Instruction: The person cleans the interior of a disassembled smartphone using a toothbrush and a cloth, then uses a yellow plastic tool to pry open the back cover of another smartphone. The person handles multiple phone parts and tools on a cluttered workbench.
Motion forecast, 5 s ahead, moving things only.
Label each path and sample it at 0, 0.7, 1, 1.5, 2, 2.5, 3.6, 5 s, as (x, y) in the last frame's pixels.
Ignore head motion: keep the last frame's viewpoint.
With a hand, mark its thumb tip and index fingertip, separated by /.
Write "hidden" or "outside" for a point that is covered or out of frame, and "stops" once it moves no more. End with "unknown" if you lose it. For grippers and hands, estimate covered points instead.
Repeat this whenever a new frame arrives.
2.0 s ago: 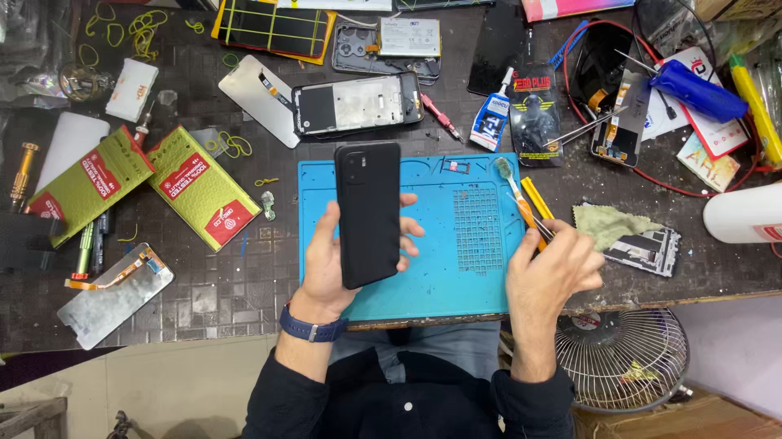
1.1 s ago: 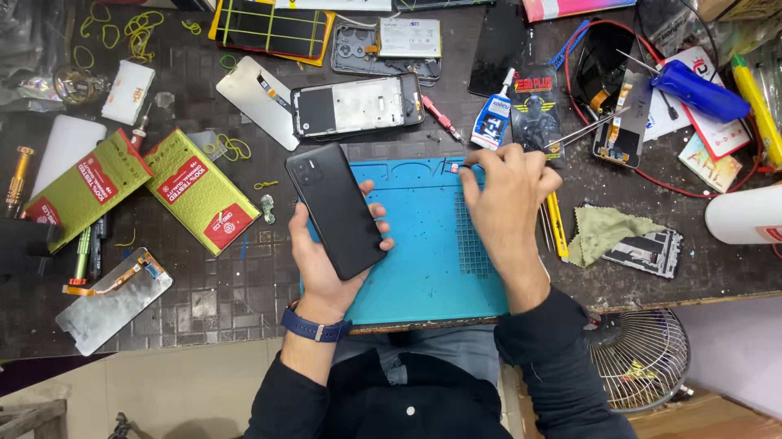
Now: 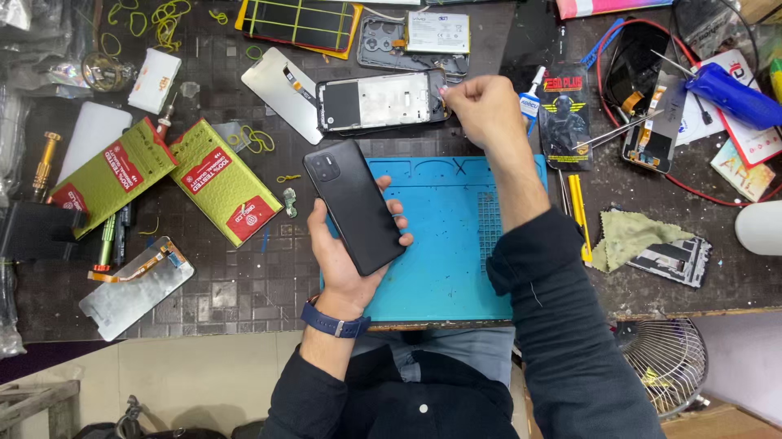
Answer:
orange and white toothbrush: hidden (530, 201) (530, 201) (530, 201) (530, 201) (530, 201) (530, 201) (592, 204)
left hand: (315, 197)/(383, 181) (311, 195)/(378, 179) (311, 195)/(378, 178) (313, 195)/(380, 180) (310, 197)/(378, 181) (312, 197)/(381, 181) (309, 198)/(377, 181) (313, 225)/(380, 183)
right hand: (445, 89)/(451, 101) (456, 166)/(465, 167) (458, 165)/(467, 170) (482, 82)/(489, 92) (507, 166)/(512, 162) (480, 102)/(481, 95) (483, 75)/(483, 69) (607, 246)/(642, 242)

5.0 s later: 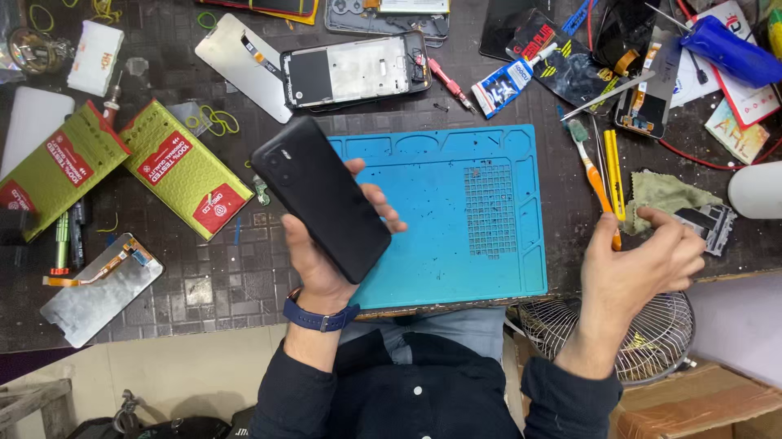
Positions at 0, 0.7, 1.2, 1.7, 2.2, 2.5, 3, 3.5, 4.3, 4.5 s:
black smartphone: (321, 199) (405, 265) (441, 257) (400, 240) (394, 241) (395, 243) (388, 240) (377, 230) (375, 225) (372, 225)
yellow utility knife: (615, 174) (615, 174) (615, 174) (615, 174) (615, 174) (615, 174) (615, 174) (615, 174) (590, 248) (522, 264)
left hand: (281, 222)/(358, 165) (385, 244)/(435, 254) (440, 266)/(440, 233) (406, 247)/(407, 223) (422, 258)/(403, 207) (423, 263)/(403, 206) (425, 254)/(394, 205) (410, 249)/(382, 214) (390, 236)/(368, 210) (387, 235)/(368, 210)
right hand: (607, 223)/(646, 219) (427, 290)/(412, 279) (460, 248)/(457, 239) (434, 308)/(431, 297) (429, 301)/(429, 295) (429, 301)/(429, 296) (429, 291)/(430, 290) (613, 205)/(627, 190) (542, 248)/(565, 233) (493, 268)/(489, 254)

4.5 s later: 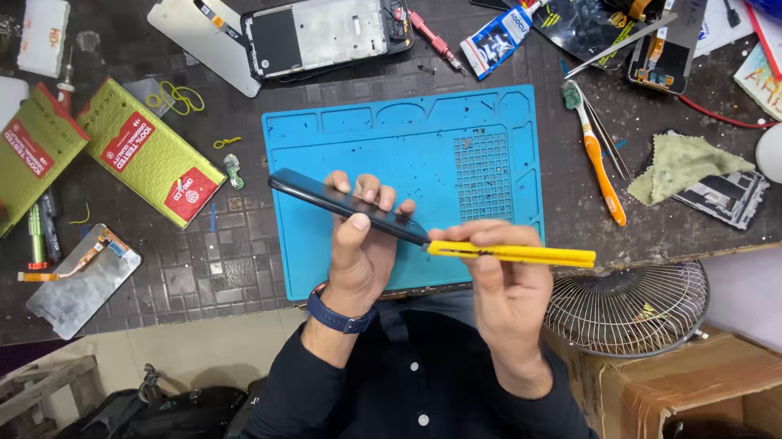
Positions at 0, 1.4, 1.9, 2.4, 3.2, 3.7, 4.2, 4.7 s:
yellow utility knife: (511, 254) (498, 227) (450, 333) (491, 215) (470, 327) (481, 196) (491, 202) (502, 227)
left hand: (365, 218)/(346, 189) (380, 225)/(351, 191) (382, 223)/(350, 192) (385, 221)/(352, 191) (389, 217)/(354, 189) stops
right hand: (481, 254)/(479, 238) (469, 230)/(471, 221) (426, 282)/(428, 289) (466, 217)/(464, 211) (432, 271)/(436, 275) (466, 200)/(460, 196) (478, 207)/(470, 200) (477, 225)/(475, 217)

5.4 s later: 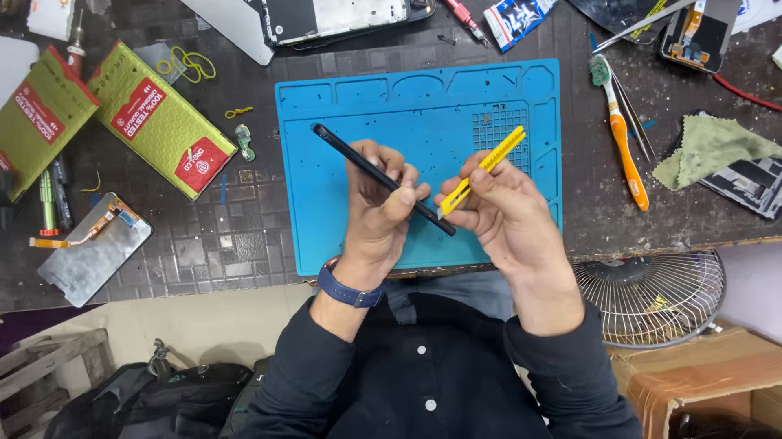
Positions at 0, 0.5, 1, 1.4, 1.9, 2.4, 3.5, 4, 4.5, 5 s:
black smartphone: (382, 178) (384, 165) (372, 163) (371, 167) (369, 167) (366, 169) (387, 155) (393, 155) (397, 154) (400, 154)
yellow utility knife: (481, 171) (550, 129) (535, 223) (515, 234) (515, 233) (456, 277) (668, 100) stops
left hand: (416, 191)/(378, 165) (436, 185)/(387, 129) (415, 171)/(371, 135) (413, 172)/(366, 141) (414, 171)/(366, 144) (418, 170)/(372, 155) (432, 167)/(376, 137) (435, 167)/(379, 138) stops
right hand: (478, 169)/(465, 170) (530, 152)/(548, 121) (511, 213)/(529, 208) (487, 220)/(514, 216) (488, 219)/(512, 214) (439, 247)/(455, 252) (434, 213)/(434, 201) (435, 210)/(438, 211) (436, 208)/(446, 207) (439, 203)/(438, 203)

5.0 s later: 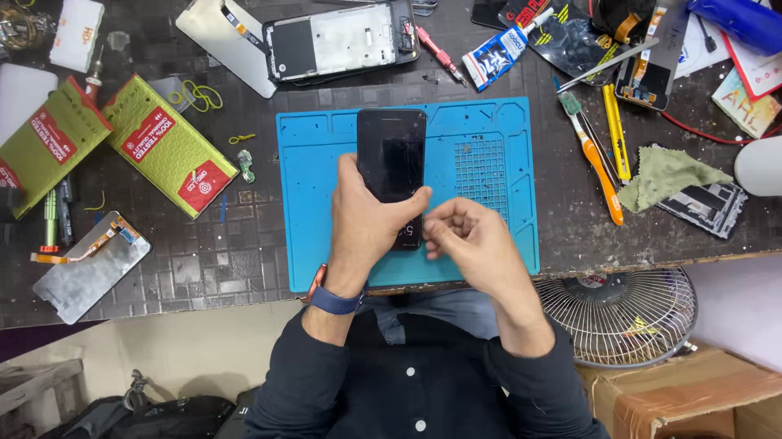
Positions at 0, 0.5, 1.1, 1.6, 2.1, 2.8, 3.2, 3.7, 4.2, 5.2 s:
black smartphone: (392, 178) (390, 177) (383, 180) (380, 182) (376, 182) (374, 174) (390, 190) (393, 193) (394, 193) (403, 195)
empty black SIM tray: (426, 222) (477, 214) (521, 160) stops
small white SIM card: hidden (434, 225) (434, 225) (433, 228) (436, 229) (531, 165) stops
left hand: (427, 189)/(375, 162) (426, 187)/(373, 160) (418, 190)/(377, 163) (415, 190)/(380, 163) (412, 188)/(380, 161) (392, 184)/(389, 158) (414, 201)/(402, 158) (425, 206)/(405, 152) (429, 208)/(402, 150) (427, 219)/(408, 152)
right hand: (428, 222)/(426, 223) (482, 205)/(479, 201) (510, 173)/(524, 159) (431, 232)/(439, 220) (432, 233)/(446, 228) (502, 181)/(524, 155) (425, 240)/(420, 231) (428, 246)/(430, 240) (427, 248)/(432, 244) (427, 239)/(432, 236)

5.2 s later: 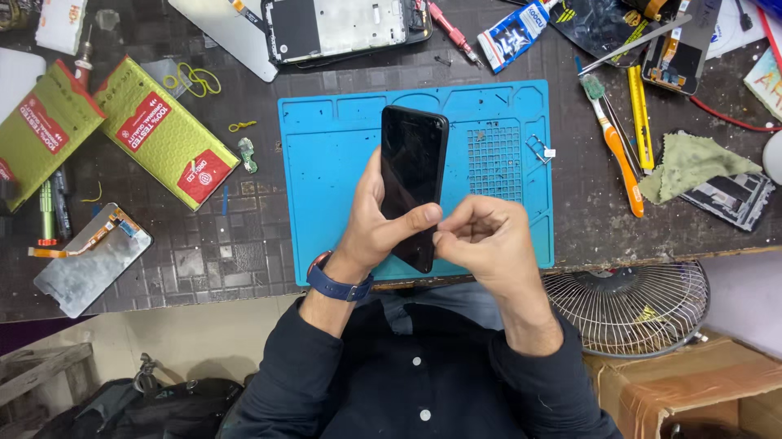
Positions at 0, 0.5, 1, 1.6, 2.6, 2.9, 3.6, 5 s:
black smartphone: (413, 187) (431, 199) (453, 212) (490, 202) (411, 186) (409, 181) (423, 190) (455, 229)
left hand: (439, 215)/(419, 140) (451, 239)/(442, 157) (466, 263)/(456, 189) (468, 237)/(421, 162) (423, 155)/(380, 131) (428, 163)/(377, 117) (469, 218)/(404, 114) (465, 264)/(468, 175)
right hand: (437, 233)/(443, 230) (462, 199)/(465, 180) (515, 201)/(512, 190) (507, 230)/(525, 212) (447, 260)/(462, 246) (449, 260)/(459, 255) (449, 243)/(452, 223) (508, 264)/(513, 249)

